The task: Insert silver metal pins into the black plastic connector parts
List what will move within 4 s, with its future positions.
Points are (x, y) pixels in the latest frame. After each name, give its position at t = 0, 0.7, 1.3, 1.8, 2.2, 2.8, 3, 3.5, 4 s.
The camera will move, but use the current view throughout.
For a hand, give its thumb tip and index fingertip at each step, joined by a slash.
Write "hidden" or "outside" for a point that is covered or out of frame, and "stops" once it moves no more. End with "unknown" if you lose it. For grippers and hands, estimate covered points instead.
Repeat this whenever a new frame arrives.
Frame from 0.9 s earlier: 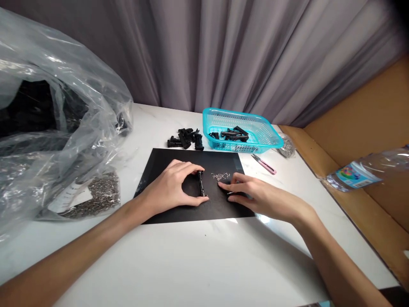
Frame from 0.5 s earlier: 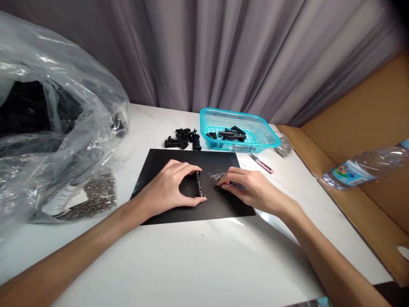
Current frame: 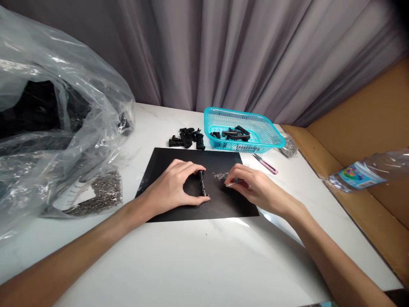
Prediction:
black plastic connector: (202, 183) (207, 189) (207, 189) (210, 188) stops
left hand: (208, 198)/(206, 171) (210, 207)/(211, 177) (212, 207)/(213, 177) (215, 206)/(212, 176) stops
right hand: (232, 183)/(229, 188) (223, 184)/(223, 185) (221, 182)/(220, 181) (216, 176)/(215, 178) (215, 176)/(214, 177) (216, 177)/(214, 178) (217, 177)/(212, 180) (218, 177)/(214, 180) (221, 179)/(217, 181)

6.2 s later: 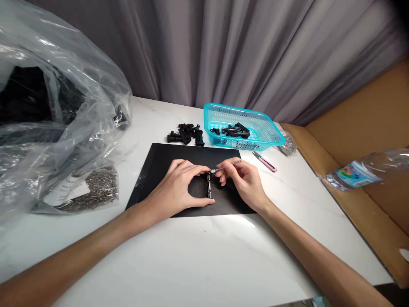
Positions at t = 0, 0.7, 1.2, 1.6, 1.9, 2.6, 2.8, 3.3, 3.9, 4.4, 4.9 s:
black plastic connector: (209, 186) (209, 186) (208, 184) (226, 145) hidden hidden hidden hidden hidden hidden hidden
black plastic connector: hidden hidden hidden hidden hidden (173, 143) (169, 152) (172, 152) (177, 158) (178, 155) (186, 163)
thin metal tool with white tip: (218, 171) (216, 172) hidden hidden hidden hidden hidden hidden hidden (201, 196) (205, 180)
left hand: (214, 202)/(211, 174) (215, 203)/(211, 174) (211, 199)/(209, 173) (188, 159)/(185, 142) (169, 150)/(173, 137) (171, 153)/(170, 133) (179, 153)/(181, 152) (178, 145)/(177, 147) (185, 153)/(180, 141) (189, 168)/(184, 143) (192, 178)/(192, 151)
right hand: (225, 163)/(219, 170) (221, 170)/(215, 175) (214, 178)/(218, 186) (233, 152)/(229, 151) (249, 127)/(249, 127) (179, 142)/(181, 140) (188, 147)/(185, 150) (179, 190)/(171, 177) (192, 188)/(184, 180) (192, 189)/(186, 190) (205, 174)/(196, 172)

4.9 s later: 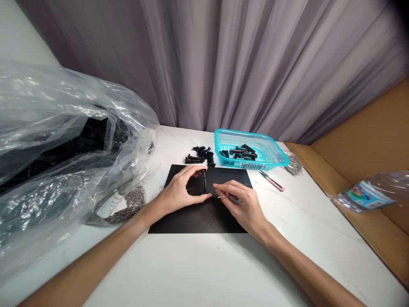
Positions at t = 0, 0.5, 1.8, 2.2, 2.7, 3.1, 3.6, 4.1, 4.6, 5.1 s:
black plastic connector: (204, 182) (206, 184) (209, 191) (211, 190) (210, 190) (210, 194) (213, 196) (210, 188) stops
thin metal tool with white tip: (221, 197) hidden (217, 210) (227, 200) (228, 200) (225, 205) (231, 197) (238, 188) (228, 190) (227, 192)
left hand: (209, 194)/(209, 171) (207, 193)/(212, 170) (210, 196)/(217, 177) (211, 195)/(217, 176) (211, 194)/(218, 176) (213, 199)/(219, 183) (216, 199)/(222, 183) (214, 200)/(213, 177) (216, 204)/(213, 181) (217, 205)/(213, 182)
right hand: (221, 192)/(213, 189) (217, 194)/(214, 194) (218, 203)/(210, 208) (216, 204)/(211, 206) (216, 203)/(214, 206) (215, 207)/(219, 210) (222, 196)/(225, 204) (239, 179)/(230, 194) (226, 190)/(223, 194) (227, 191)/(223, 195)

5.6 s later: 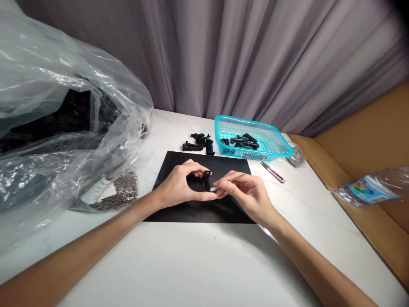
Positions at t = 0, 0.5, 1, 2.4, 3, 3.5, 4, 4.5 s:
black plastic connector: (207, 181) (207, 177) (209, 178) (209, 178) (212, 187) stops
thin metal tool with white tip: (224, 184) (237, 172) hidden hidden hidden hidden hidden hidden
left hand: (214, 198)/(210, 177) (214, 192)/(211, 170) (215, 195)/(211, 172) (217, 193)/(211, 173) (217, 204)/(215, 175) stops
right hand: (222, 183)/(216, 188) (238, 167)/(229, 176) (249, 181)/(232, 172) (244, 187)/(235, 180) (234, 182)/(231, 184) (231, 187)/(226, 188) (230, 177)/(227, 169) (227, 180)/(222, 179)

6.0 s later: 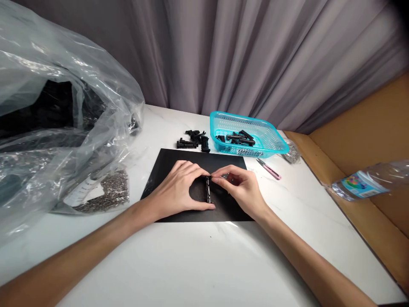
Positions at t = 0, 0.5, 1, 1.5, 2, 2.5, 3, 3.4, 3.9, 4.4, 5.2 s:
thin metal tool with white tip: hidden hidden hidden hidden hidden hidden (225, 172) (218, 175) (218, 176) (232, 169) hidden
right hand: (214, 179)/(214, 179) (211, 178)/(210, 179) (214, 179)/(211, 182) (215, 178)/(211, 181) (213, 182)/(208, 187) (235, 164)/(224, 167) (233, 162)/(226, 175) (223, 169)/(219, 177) (223, 169)/(213, 177) (235, 161)/(223, 175) (223, 172)/(221, 181)

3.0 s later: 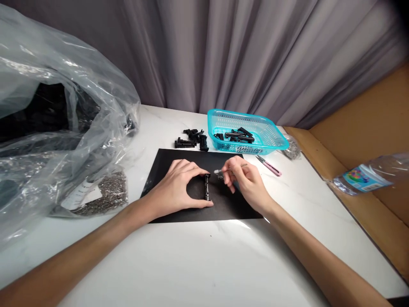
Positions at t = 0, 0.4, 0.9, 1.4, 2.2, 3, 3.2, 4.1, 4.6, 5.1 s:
black plastic connector: (207, 188) (207, 189) (207, 188) (207, 187) (207, 188) (198, 156) (198, 156) (243, 141) hidden hidden
black plastic connector: (185, 145) (185, 145) (185, 145) (185, 145) (185, 145) (185, 145) (185, 145) (172, 152) (175, 152) (176, 154)
thin metal tool with white tip: (223, 171) (217, 174) (216, 175) (231, 167) hidden hidden hidden hidden (201, 176) (198, 179)
left hand: (213, 207)/(209, 178) (213, 207)/(209, 178) (213, 206)/(211, 178) (213, 207)/(210, 178) (212, 206)/(210, 177) (191, 165)/(190, 152) (177, 154)/(178, 143) (178, 157)/(179, 156) (180, 155)/(179, 153) (182, 155)/(180, 155)
right hand: (231, 160)/(224, 173) (221, 167)/(217, 176) (221, 167)/(211, 176) (233, 159)/(221, 174) (221, 171)/(220, 180) (206, 176)/(207, 171) (196, 184)/(192, 166) (244, 147)/(236, 144) (189, 190)/(187, 171) (186, 191)/(181, 173)

